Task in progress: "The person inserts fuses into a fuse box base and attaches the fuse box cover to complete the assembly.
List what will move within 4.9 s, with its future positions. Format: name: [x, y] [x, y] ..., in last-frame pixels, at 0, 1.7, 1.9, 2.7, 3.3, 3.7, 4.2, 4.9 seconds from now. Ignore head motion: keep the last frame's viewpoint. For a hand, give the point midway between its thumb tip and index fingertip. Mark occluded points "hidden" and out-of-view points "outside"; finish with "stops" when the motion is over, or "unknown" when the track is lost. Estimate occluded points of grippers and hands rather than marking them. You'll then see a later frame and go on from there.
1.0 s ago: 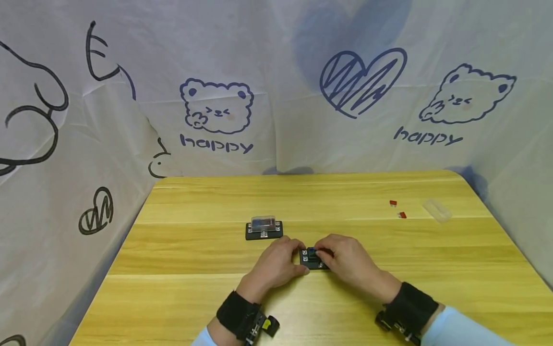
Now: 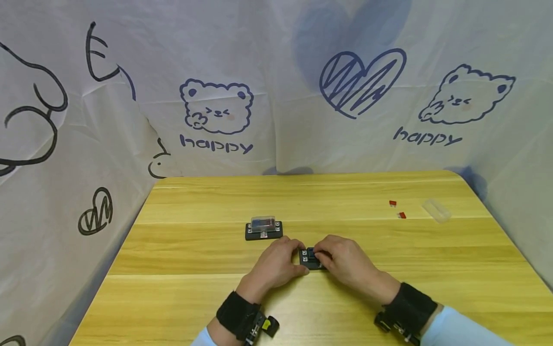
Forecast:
red blade fuse: [402, 215] [402, 215] [402, 215] [402, 215] [401, 215] [400, 215] [401, 213] [389, 212]

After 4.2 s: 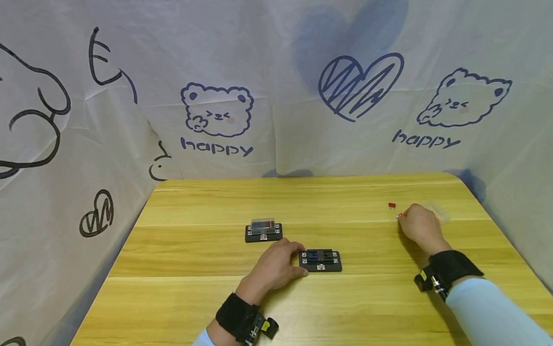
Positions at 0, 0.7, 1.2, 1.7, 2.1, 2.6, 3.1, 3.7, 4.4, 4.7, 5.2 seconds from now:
red blade fuse: [400, 215] [388, 214] [353, 224] [330, 239] [327, 244] [325, 249] stops
right hand: [394, 219] [381, 211] [348, 223] [326, 236] [324, 241] [322, 244] stops

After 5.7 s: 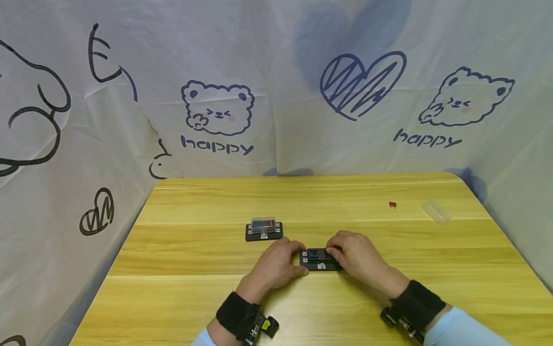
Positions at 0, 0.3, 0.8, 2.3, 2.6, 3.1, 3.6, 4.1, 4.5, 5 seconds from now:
red blade fuse: [392, 205] [392, 205] [392, 205] [391, 205] [382, 210] [364, 219] [331, 248] [328, 254] stops
right hand: [322, 245] [322, 244] [323, 246] [382, 203] [384, 205] [358, 217] [328, 245] [324, 250] stops

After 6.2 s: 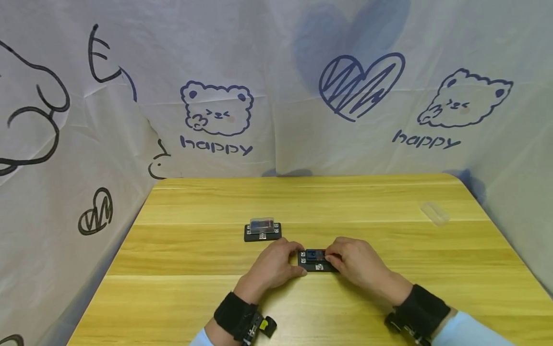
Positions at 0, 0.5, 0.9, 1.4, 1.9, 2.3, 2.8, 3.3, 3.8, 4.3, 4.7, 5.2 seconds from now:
clear plastic fuse box cover: [435, 213] [435, 213] [435, 213] [427, 208] [426, 210] [401, 211] [341, 231] [320, 249] [319, 253] stops
right hand: [320, 252] [333, 244] [373, 219] [416, 211] [423, 216] [397, 212] [339, 226] [318, 243] [317, 247] [321, 247] stops

